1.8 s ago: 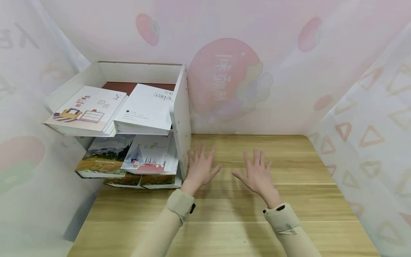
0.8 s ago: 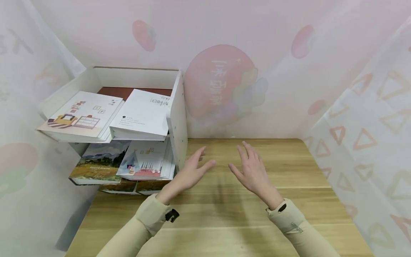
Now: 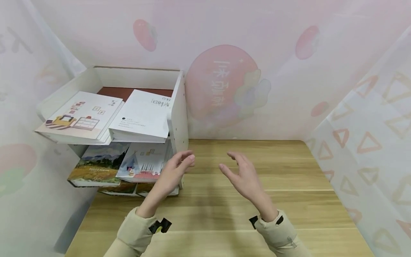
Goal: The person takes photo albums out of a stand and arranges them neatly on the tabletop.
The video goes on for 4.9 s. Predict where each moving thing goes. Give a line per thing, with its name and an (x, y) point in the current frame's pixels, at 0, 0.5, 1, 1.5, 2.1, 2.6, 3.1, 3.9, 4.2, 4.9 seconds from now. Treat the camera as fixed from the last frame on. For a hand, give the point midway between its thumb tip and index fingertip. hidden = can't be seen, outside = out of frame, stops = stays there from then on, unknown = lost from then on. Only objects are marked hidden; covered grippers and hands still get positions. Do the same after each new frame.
white photo album with lettering: (143, 114) (143, 114) (143, 114) (143, 114) (143, 114) (142, 115) (140, 116) (138, 125) (137, 126) (136, 130)
left hand: (189, 153) (173, 154) (145, 151) (127, 142) (122, 132) (120, 131) (119, 131) (110, 138) (106, 140) (105, 148)
right hand: (217, 158) (207, 159) (191, 153) (171, 146) (159, 139) (154, 135) (154, 138) (151, 149) (152, 150) (150, 159)

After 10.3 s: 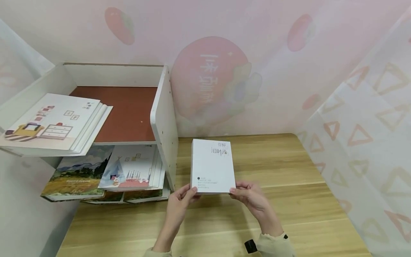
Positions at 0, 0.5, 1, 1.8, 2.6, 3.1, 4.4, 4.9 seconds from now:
left hand: (190, 185) (189, 188) (190, 185) (190, 182) (193, 175) stops
right hand: (224, 189) (219, 193) (220, 192) (219, 183) (222, 177) stops

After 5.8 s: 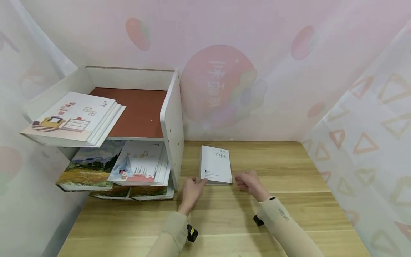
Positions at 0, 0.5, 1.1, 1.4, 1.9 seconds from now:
left hand: (196, 178) (197, 178) (182, 179) (176, 185) (143, 180)
right hand: (229, 175) (227, 172) (216, 176) (211, 176) (194, 174)

